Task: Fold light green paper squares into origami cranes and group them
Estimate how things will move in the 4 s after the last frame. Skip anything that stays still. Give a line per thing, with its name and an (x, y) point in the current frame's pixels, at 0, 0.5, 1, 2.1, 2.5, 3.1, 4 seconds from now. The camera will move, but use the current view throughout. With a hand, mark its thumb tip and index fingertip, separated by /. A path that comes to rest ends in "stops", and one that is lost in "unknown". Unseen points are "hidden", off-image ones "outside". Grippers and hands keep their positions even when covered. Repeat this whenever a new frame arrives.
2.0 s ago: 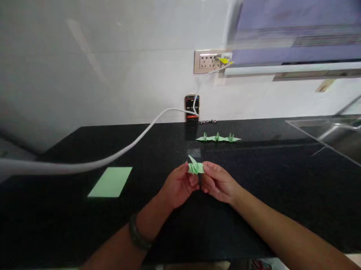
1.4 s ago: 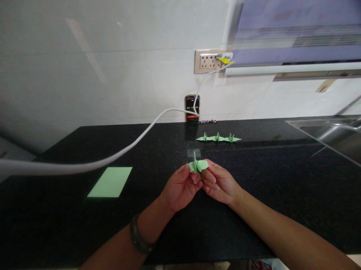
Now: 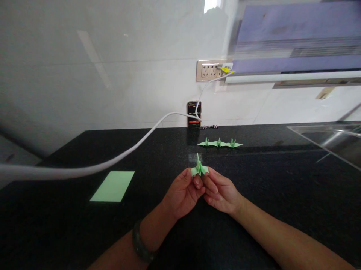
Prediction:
light green origami crane: (200, 170) (200, 169) (198, 167) (198, 167) (196, 166) (194, 170) (200, 180)
left hand: (191, 171)/(196, 178) (192, 170)/(196, 178) (190, 169)/(194, 177) (186, 166)/(189, 172) (179, 161)/(183, 172) (187, 165)/(188, 172) (185, 164)/(188, 174)
right hand: (208, 171)/(207, 177) (207, 171)/(207, 176) (207, 169)/(208, 178) (211, 166)/(209, 172) (211, 164)/(211, 172) (216, 158)/(210, 163) (207, 172)/(206, 173)

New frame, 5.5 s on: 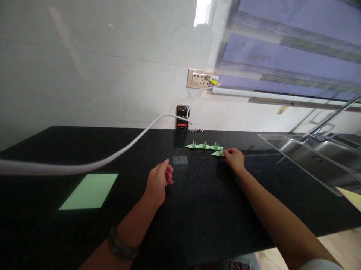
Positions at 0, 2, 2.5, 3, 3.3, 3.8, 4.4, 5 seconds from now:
light green paper square: (90, 191) (90, 191) (90, 195) (84, 194) (77, 196) (118, 168) (166, 176) (68, 190)
light green paper square: hidden hidden hidden hidden hidden (122, 177) (160, 185) (89, 191)
right hand: (226, 152)/(226, 154) (185, 167)/(185, 168) (185, 167)/(185, 169) (184, 167)/(184, 169) (185, 168)/(184, 169) (184, 167)/(184, 170) (181, 166)/(181, 177) (181, 172)/(180, 176)

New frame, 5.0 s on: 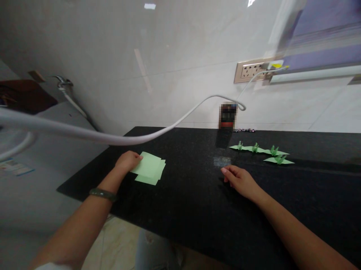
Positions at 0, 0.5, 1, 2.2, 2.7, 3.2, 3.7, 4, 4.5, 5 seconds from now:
light green paper square: (148, 165) (228, 162) (224, 168) (232, 168) stops
light green paper square: (154, 170) (162, 166) stops
left hand: (146, 158)/(143, 160) (220, 154)/(220, 158) (216, 160)/(224, 161) (230, 171)/(228, 173) (229, 170)/(227, 174) (229, 169)/(227, 175) (228, 170)/(225, 167) (226, 169)/(225, 164) (226, 170)/(225, 165) (226, 171)/(227, 167)
right hand: (224, 171)/(223, 175) (236, 162)/(235, 170) (246, 183)/(233, 172) (242, 171)/(242, 168) (244, 169)/(243, 176) (244, 169)/(246, 177) stops

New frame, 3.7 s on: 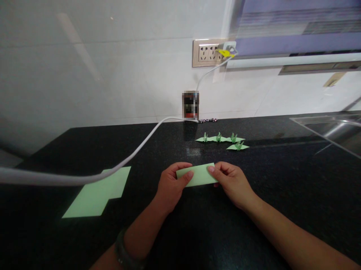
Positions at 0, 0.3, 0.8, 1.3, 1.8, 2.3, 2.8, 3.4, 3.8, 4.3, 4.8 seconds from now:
light green paper square: (197, 175) (197, 175) (197, 175) (197, 176) (197, 176) (197, 176) (197, 176) (197, 176) (197, 176) (197, 176) (199, 183)
left hand: (193, 172)/(191, 168) (191, 172)/(190, 165) (192, 173)/(190, 165) (192, 173)/(193, 167) (194, 174)/(192, 166) (193, 174)/(192, 168) (193, 174)/(192, 168) (193, 174)/(192, 169) (194, 174)/(191, 167) (193, 173)/(193, 169) (197, 178)/(198, 179)

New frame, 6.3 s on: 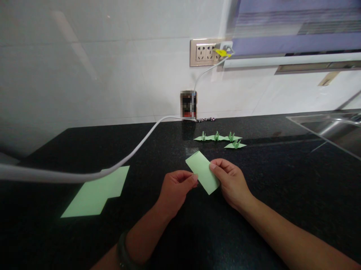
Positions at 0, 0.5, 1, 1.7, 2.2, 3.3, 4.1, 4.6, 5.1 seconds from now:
light green paper square: (203, 173) (199, 178) (194, 175) (195, 175) (198, 191) (188, 181) (194, 176) (195, 177) (196, 179)
left hand: (197, 175)/(198, 179) (195, 179)/(198, 177) (184, 170)/(187, 170) (186, 169)/(187, 172) (192, 173)/(190, 178) (187, 166)/(195, 168) (198, 174)/(202, 174) (199, 175)/(204, 175) (199, 175)/(204, 178)
right hand: (211, 165)/(210, 168) (206, 180)/(200, 180) (207, 177)/(204, 177) (209, 175)/(206, 175) (203, 180)/(203, 183) (202, 187)/(193, 183) (201, 175)/(205, 177) (202, 173)/(205, 174) (204, 172)/(204, 174)

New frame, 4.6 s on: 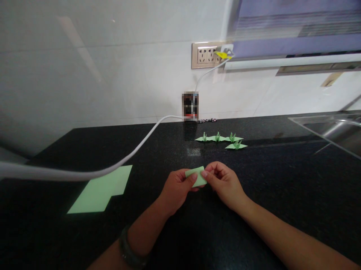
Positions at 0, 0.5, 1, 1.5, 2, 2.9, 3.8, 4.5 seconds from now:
light green paper square: (196, 176) (197, 178) (198, 181) (199, 184) (198, 185) (195, 178) stops
left hand: (199, 174)/(205, 174) (200, 174)/(205, 177) (196, 172)/(197, 177) (198, 178)/(198, 179) (196, 179)/(198, 181) (193, 174)/(195, 177) (193, 173)/(194, 178) (191, 172)/(192, 175)
right hand: (203, 172)/(206, 173) (205, 171)/(205, 174) (204, 173)/(205, 177) (204, 176)/(203, 179) (204, 177)/(201, 180) (203, 178)/(203, 174) (204, 179)/(203, 182) (205, 178)/(203, 181)

